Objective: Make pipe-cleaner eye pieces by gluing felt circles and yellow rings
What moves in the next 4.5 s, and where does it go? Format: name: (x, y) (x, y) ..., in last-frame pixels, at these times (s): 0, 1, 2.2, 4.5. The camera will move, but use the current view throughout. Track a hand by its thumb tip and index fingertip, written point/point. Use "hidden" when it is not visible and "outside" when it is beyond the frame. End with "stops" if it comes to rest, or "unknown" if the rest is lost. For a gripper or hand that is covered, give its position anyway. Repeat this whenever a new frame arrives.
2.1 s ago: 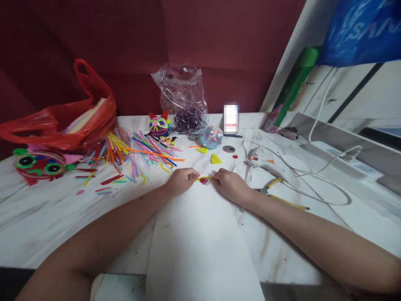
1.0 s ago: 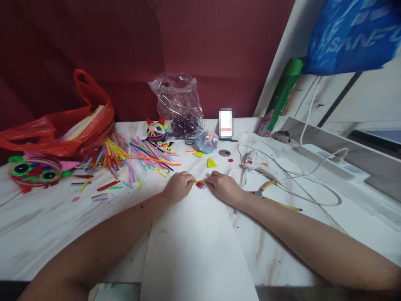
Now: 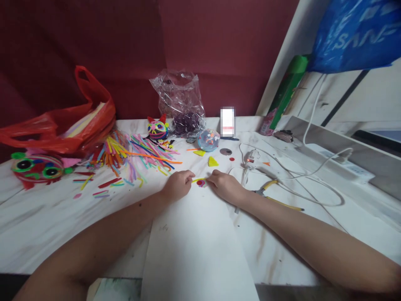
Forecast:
yellow pipe cleaner: (200, 179) (202, 178) (246, 134) (187, 164)
white hot glue gun: (250, 162) (250, 162) (250, 162) (231, 167)
left hand: (188, 180)/(194, 178) (190, 182)/(196, 181) (190, 181)/(195, 182) (221, 267)/(213, 218)
right hand: (209, 181)/(209, 185) (213, 182)/(207, 185) (260, 135)/(251, 137) (226, 176)/(228, 189)

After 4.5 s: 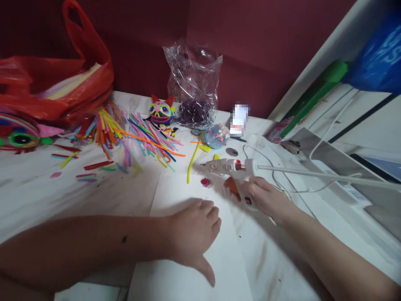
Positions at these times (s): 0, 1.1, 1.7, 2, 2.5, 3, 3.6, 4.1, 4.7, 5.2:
white hot glue gun: (239, 171) (236, 185) (236, 186) (236, 186) (236, 186) (238, 185) stops
left hand: (219, 280)/(213, 223) (222, 247)/(214, 211) (222, 244)/(214, 210) stops
right hand: (238, 182)/(236, 196) (231, 194)/(241, 212) (231, 194)/(243, 211) (231, 195)/(244, 213) (230, 196)/(246, 212) (232, 194)/(248, 210) (233, 192)/(250, 206) stops

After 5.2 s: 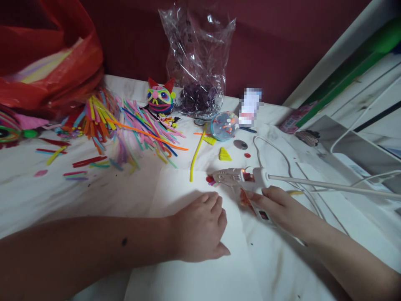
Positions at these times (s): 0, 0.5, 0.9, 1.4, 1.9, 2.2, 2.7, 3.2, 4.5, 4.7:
white hot glue gun: (248, 181) (247, 182) (248, 181) (252, 179) (252, 179) (252, 179) (252, 179) (251, 179) (271, 175) (268, 181)
right hand: (244, 193)/(264, 211) (243, 193)/(263, 208) (244, 194)/(261, 211) (247, 193)/(268, 210) (249, 191)/(269, 206) (249, 191)/(270, 207) (248, 192)/(269, 208) (247, 192)/(267, 207) (266, 187)/(280, 207) (262, 192)/(275, 210)

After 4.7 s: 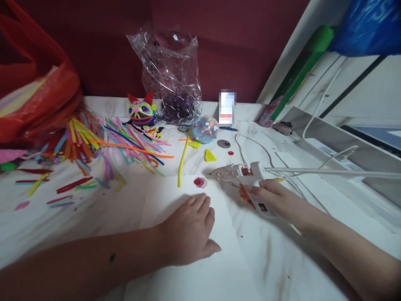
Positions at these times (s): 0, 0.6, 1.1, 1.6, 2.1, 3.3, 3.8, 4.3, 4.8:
white hot glue gun: (247, 176) (238, 179) (239, 179) (238, 178) (237, 179) (247, 182) (249, 185) stops
right hand: (244, 187)/(258, 201) (236, 190)/(250, 206) (237, 190)/(253, 205) (235, 190)/(252, 204) (234, 190)/(253, 205) (244, 193)/(261, 211) (246, 197)/(267, 213) (248, 199)/(266, 216) (248, 198)/(268, 214)

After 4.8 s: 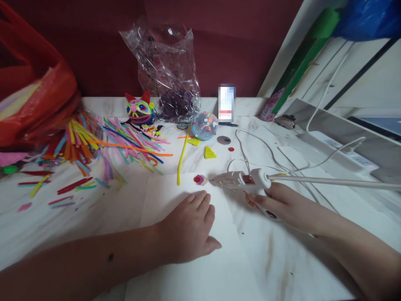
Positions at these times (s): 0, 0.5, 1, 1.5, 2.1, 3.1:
white hot glue gun: (249, 182) (249, 182) (249, 182) (249, 182) (248, 180) (259, 168)
right hand: (247, 194)/(268, 210) (247, 194)/(269, 210) (248, 194)/(269, 210) (247, 195)/(268, 211) (247, 193)/(267, 208) (250, 181)/(254, 199)

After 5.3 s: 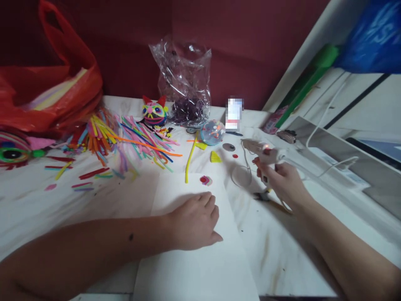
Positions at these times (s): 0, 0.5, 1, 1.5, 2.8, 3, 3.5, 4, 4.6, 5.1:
white hot glue gun: (267, 155) (237, 185) (233, 186) stops
right hand: (259, 166)/(257, 177) (233, 198)/(251, 211) (229, 199)/(249, 213) stops

